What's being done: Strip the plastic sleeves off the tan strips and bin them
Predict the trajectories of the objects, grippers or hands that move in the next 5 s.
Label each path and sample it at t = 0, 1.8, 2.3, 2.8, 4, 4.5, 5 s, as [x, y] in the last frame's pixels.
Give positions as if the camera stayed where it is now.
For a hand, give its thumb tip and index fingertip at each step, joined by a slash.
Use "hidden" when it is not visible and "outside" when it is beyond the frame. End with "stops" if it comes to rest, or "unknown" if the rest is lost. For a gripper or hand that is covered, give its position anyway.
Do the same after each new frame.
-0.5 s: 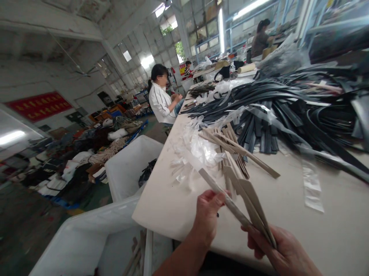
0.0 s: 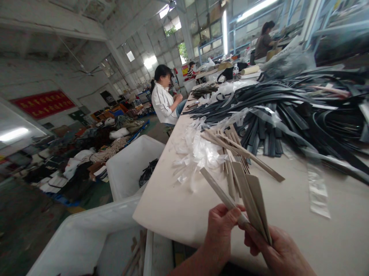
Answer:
bunch of tan strips: [259, 219] hidden hidden [258, 203] hidden hidden outside
tan strip: [238, 214] [102, 229] hidden hidden hidden hidden hidden
tan strip: hidden hidden hidden [243, 191] hidden [298, 264] [293, 259]
clear plastic sleeve: [226, 200] [102, 218] hidden hidden hidden hidden hidden
clear plastic sleeve: hidden hidden [180, 178] [193, 179] [217, 183] [223, 182] [224, 181]
left hand: [233, 203]/[239, 204] [107, 220]/[110, 224] [175, 181]/[173, 180] [193, 191]/[195, 196] [218, 189]/[221, 192] [228, 189]/[230, 190] [228, 188]/[231, 188]

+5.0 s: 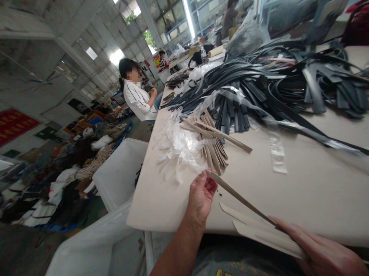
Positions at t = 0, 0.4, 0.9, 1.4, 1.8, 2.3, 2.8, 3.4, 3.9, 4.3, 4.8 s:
bunch of tan strips: [283, 243] [277, 236] [288, 245] [299, 253] [291, 250] [281, 232] [279, 244] [260, 208] [239, 198] [232, 201] [224, 200]
tan strip: [262, 215] [259, 218] [269, 226] [275, 222] [270, 219] [264, 219] [262, 220] [245, 209] [224, 198] [218, 198] [212, 201]
clear plastic sleeve: [201, 166] [202, 169] [201, 172] [204, 170] [205, 170] [206, 172] [202, 175] [210, 175] [203, 180] [200, 183] [196, 188]
left hand: [205, 172]/[209, 171] [210, 176]/[213, 175] [204, 170]/[205, 169] [207, 166]/[207, 167] [210, 166]/[209, 169] [213, 171]/[214, 172] [212, 176]/[206, 170] [225, 187]/[227, 181] [209, 182]/[217, 186] [202, 181]/[210, 186] [192, 178]/[202, 182]
right hand: [305, 249]/[271, 221] [294, 244]/[269, 222] unknown

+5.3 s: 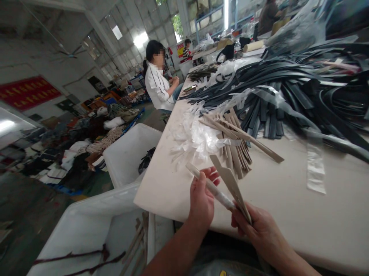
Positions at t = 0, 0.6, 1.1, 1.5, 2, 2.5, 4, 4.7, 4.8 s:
bunch of tan strips: [241, 205] [291, 191] [301, 194] [305, 195] [276, 197] [250, 198] [291, 230] [276, 220] [278, 215]
tan strip: [228, 204] [108, 187] hidden hidden hidden hidden hidden hidden hidden
clear plastic sleeve: [212, 187] [97, 180] hidden hidden hidden hidden hidden hidden hidden
clear plastic sleeve: hidden hidden hidden hidden hidden hidden [226, 162] [235, 164] [243, 171]
left hand: [203, 174]/[209, 174] [102, 175]/[109, 174] [141, 183]/[142, 182] unknown
right hand: [233, 210]/[237, 226] [269, 186]/[260, 186] [278, 188]/[271, 190] [283, 189]/[272, 191] unknown

